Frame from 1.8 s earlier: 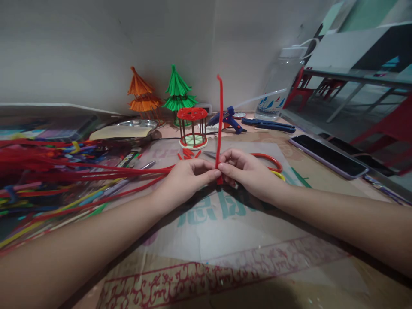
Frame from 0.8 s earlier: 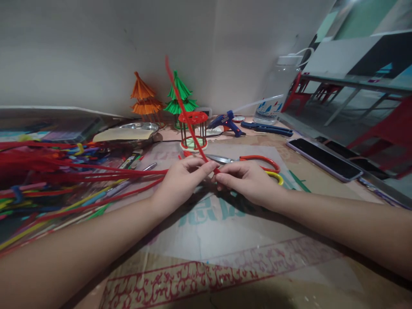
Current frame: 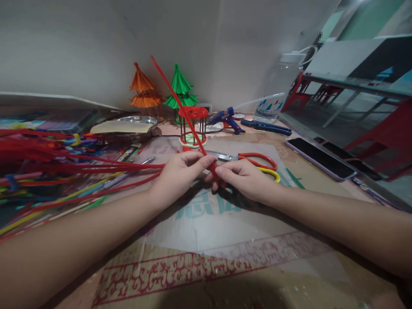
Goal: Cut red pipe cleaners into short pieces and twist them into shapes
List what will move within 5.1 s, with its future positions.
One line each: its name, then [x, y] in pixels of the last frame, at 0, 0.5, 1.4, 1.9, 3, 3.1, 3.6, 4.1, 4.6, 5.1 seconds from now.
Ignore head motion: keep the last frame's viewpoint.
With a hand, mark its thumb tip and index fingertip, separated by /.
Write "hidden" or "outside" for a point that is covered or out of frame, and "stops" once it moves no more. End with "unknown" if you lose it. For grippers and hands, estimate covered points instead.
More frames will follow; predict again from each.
long red pipe cleaner: [182, 109] [179, 106] [197, 111] [182, 100] [206, 108] [201, 99] [212, 102] [234, 96] [238, 95] [208, 119]
left hand: [217, 157]/[215, 169] [217, 156]/[214, 168] [220, 164]/[215, 177] [217, 161]/[218, 169] [218, 160]/[218, 171] [218, 161]/[218, 171] [221, 166]/[221, 176] [220, 172]/[222, 182] [224, 172]/[227, 182] [221, 165]/[220, 172]
right hand: [211, 169]/[207, 186] [212, 174]/[210, 187] [210, 185]/[224, 181] [212, 173]/[213, 182] [253, 169]/[245, 166] [254, 171]/[241, 163] [228, 157]/[221, 158] [212, 164]/[218, 166] [214, 162]/[220, 165] [211, 186]/[208, 161]

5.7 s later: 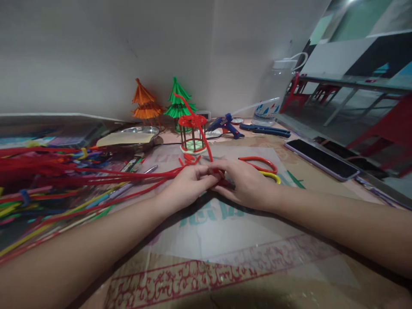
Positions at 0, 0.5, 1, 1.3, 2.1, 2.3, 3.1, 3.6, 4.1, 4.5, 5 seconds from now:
long red pipe cleaner: [201, 127] [200, 122] [201, 128] [197, 128] [197, 113] [203, 112] [199, 119] [289, 192] [296, 197] [299, 208] [296, 226]
left hand: [224, 179]/[227, 183] [223, 179]/[224, 185] [221, 176]/[222, 182] [221, 178]/[222, 183] [224, 179]/[224, 187] [223, 179]/[223, 189] [214, 170]/[213, 180] [216, 221]/[219, 222] [211, 213]/[214, 212] [202, 215]/[206, 213] [203, 214]/[210, 209]
right hand: [213, 187]/[207, 172] [212, 195]/[205, 170] [216, 189]/[209, 160] [217, 190]/[208, 167] [219, 168]/[221, 172] [218, 174]/[219, 173] [224, 168]/[222, 170] [219, 181]/[206, 182] [216, 179]/[214, 182] [221, 182]/[221, 183] [215, 180]/[208, 180]

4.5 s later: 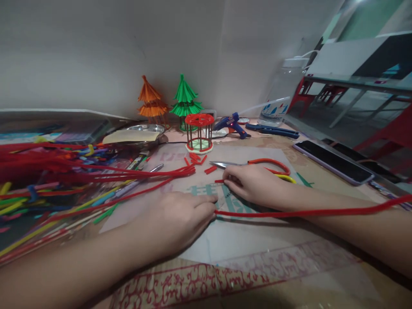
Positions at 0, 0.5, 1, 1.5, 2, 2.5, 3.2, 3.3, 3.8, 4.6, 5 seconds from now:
long red pipe cleaner: [315, 213] [313, 232] [310, 231] [311, 231] [300, 231] [298, 229] [306, 228] [307, 228] [312, 226] [328, 233] [300, 224]
short red pipe cleaner piece: [220, 181] [213, 182] [214, 183] [213, 184] [212, 184] [212, 183] [213, 183] [213, 184] [212, 184] [221, 185] [234, 173]
left hand: [210, 216]/[213, 214] [211, 216]/[217, 211] [211, 217]/[217, 211] [210, 217]/[217, 211] [211, 216]/[219, 210] [211, 216]/[218, 211] [210, 216]/[219, 209] [210, 216]/[219, 210] [209, 216]/[218, 210] [210, 214]/[219, 210] [202, 206]/[209, 202]
right hand: [228, 182]/[227, 184] [222, 181]/[215, 180] [219, 182]/[210, 181] [221, 183]/[213, 186] [221, 182]/[212, 186] [221, 181]/[212, 185] [224, 179]/[212, 185] [226, 178]/[212, 186] [225, 175]/[212, 185] [227, 184]/[224, 185] [240, 172]/[238, 174]

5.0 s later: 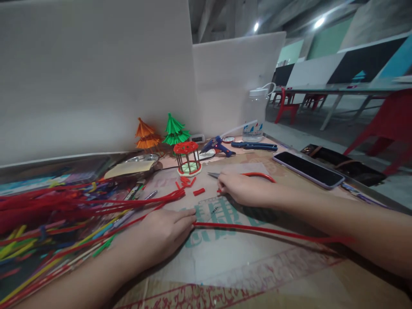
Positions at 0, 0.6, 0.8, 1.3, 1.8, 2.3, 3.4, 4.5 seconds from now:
long red pipe cleaner: [277, 233] [250, 215] [225, 177] [211, 139] [209, 127] [197, 143] [189, 122] [179, 118]
short red pipe cleaner piece: [219, 191] [220, 173] [221, 162] [214, 176] [215, 176] [212, 178] [213, 180] [210, 182]
left hand: [190, 226]/[197, 221] [192, 209]/[200, 203] [179, 185]/[179, 191] [216, 179]/[215, 182] [214, 179]/[215, 181] [215, 179]/[213, 182] [210, 178]/[208, 183] [209, 176]/[206, 182]
right hand: [224, 189]/[223, 191] [219, 179]/[218, 179] [217, 169]/[221, 172] [209, 183]/[214, 186] [208, 183]/[214, 184] [206, 187]/[210, 189] [207, 190]/[212, 190] [205, 190]/[208, 195]

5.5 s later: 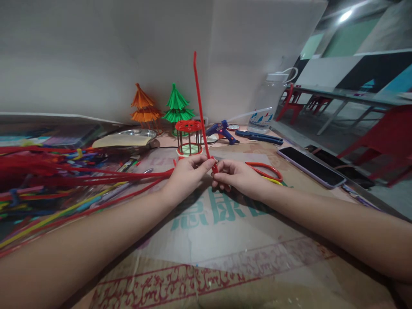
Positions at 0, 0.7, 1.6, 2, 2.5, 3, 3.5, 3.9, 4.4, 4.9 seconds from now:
long red pipe cleaner: [200, 105] [195, 121] [186, 130] [179, 123] [182, 122] [188, 131] [201, 119] [196, 112] [210, 94] [199, 110]
left hand: [218, 160]/[213, 169] [219, 160]/[213, 170] [213, 156]/[208, 164] [214, 156]/[208, 164] [215, 157]/[211, 164] [215, 159]/[210, 166] [218, 160]/[216, 166] [218, 160]/[216, 165] [219, 166]/[221, 173] [218, 161]/[218, 169]
right hand: [209, 177]/[217, 175] [211, 170]/[215, 173] [212, 172]/[216, 173] [213, 171]/[217, 170] [213, 174]/[219, 173] [215, 163]/[215, 174] [212, 169]/[213, 175] [212, 169]/[215, 174] [212, 169]/[217, 175] [214, 163]/[214, 175]

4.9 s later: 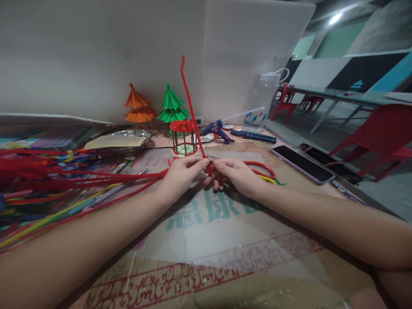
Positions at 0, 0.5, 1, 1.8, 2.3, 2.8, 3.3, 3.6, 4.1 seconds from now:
long red pipe cleaner: [192, 110] [196, 120] [199, 112] [203, 122] [203, 109] [212, 112] [227, 110] [224, 122] [222, 126]
short red pipe cleaner piece: [210, 169] [210, 170] [213, 170] [212, 171] [213, 172] [214, 175] [219, 177] [219, 178] [219, 181]
red and yellow handled scissors: [254, 169] [254, 169] [254, 169] [242, 169] [246, 170] [251, 171] [256, 172] stops
left hand: [212, 160]/[212, 169] [212, 161]/[213, 169] [215, 165]/[215, 171] [215, 165]/[216, 169] [215, 165]/[216, 170] [218, 170]/[218, 176] [221, 178]/[221, 181] [221, 179]/[223, 185] [221, 179]/[222, 186]
right hand: [208, 163]/[209, 174] [206, 182]/[213, 169] [210, 176]/[216, 170] [236, 172]/[235, 166] unknown

